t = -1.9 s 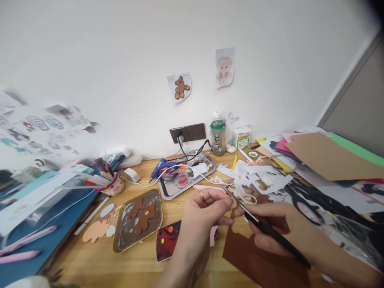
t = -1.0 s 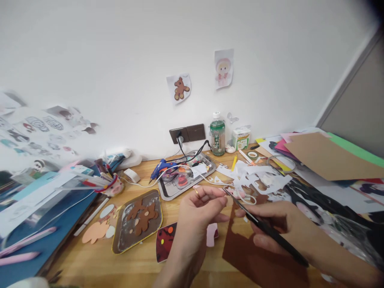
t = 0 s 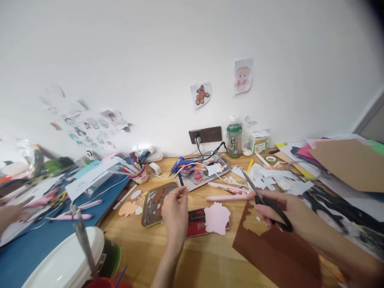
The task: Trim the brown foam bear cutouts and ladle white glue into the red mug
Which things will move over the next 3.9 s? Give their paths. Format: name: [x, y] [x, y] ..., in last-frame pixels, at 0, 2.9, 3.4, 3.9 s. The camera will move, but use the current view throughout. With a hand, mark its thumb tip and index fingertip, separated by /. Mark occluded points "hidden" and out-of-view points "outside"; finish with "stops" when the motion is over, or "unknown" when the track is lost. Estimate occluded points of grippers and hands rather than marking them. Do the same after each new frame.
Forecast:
black-handled scissors: [264, 202] hidden hidden [230, 238]
white glue tub: [96, 262] [89, 271] [118, 255] [119, 256]
round white tub lid: [63, 260] [46, 277] [88, 257] [102, 252]
left hand: [186, 191]/[187, 189] [62, 271]/[63, 250] [106, 254]/[105, 227] outside/[122, 230]
right hand: [253, 204]/[245, 195] [238, 220]/[234, 214] [222, 212]/[214, 207] [201, 207]/[206, 196]

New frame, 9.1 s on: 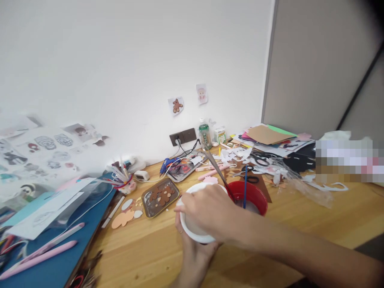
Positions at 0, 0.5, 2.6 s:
white glue tub: [201, 224] [206, 215] [205, 217]
round white tub lid: [201, 210] [196, 187] [304, 205]
left hand: [217, 223]/[192, 202] [220, 232]/[180, 208] [215, 232]/[194, 208]
right hand: [180, 210]/[190, 209] [167, 201]/[180, 191] [303, 169]/[299, 171]

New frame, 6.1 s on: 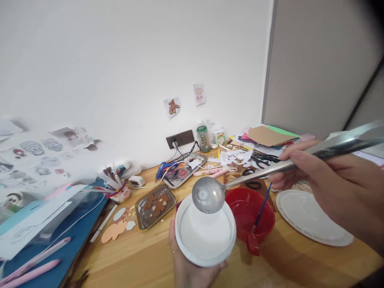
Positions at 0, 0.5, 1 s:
steel ladle: [264, 172] [259, 193] [247, 206]
right hand: [290, 156]/[279, 160] [266, 193]/[254, 197] [262, 199]/[257, 211]

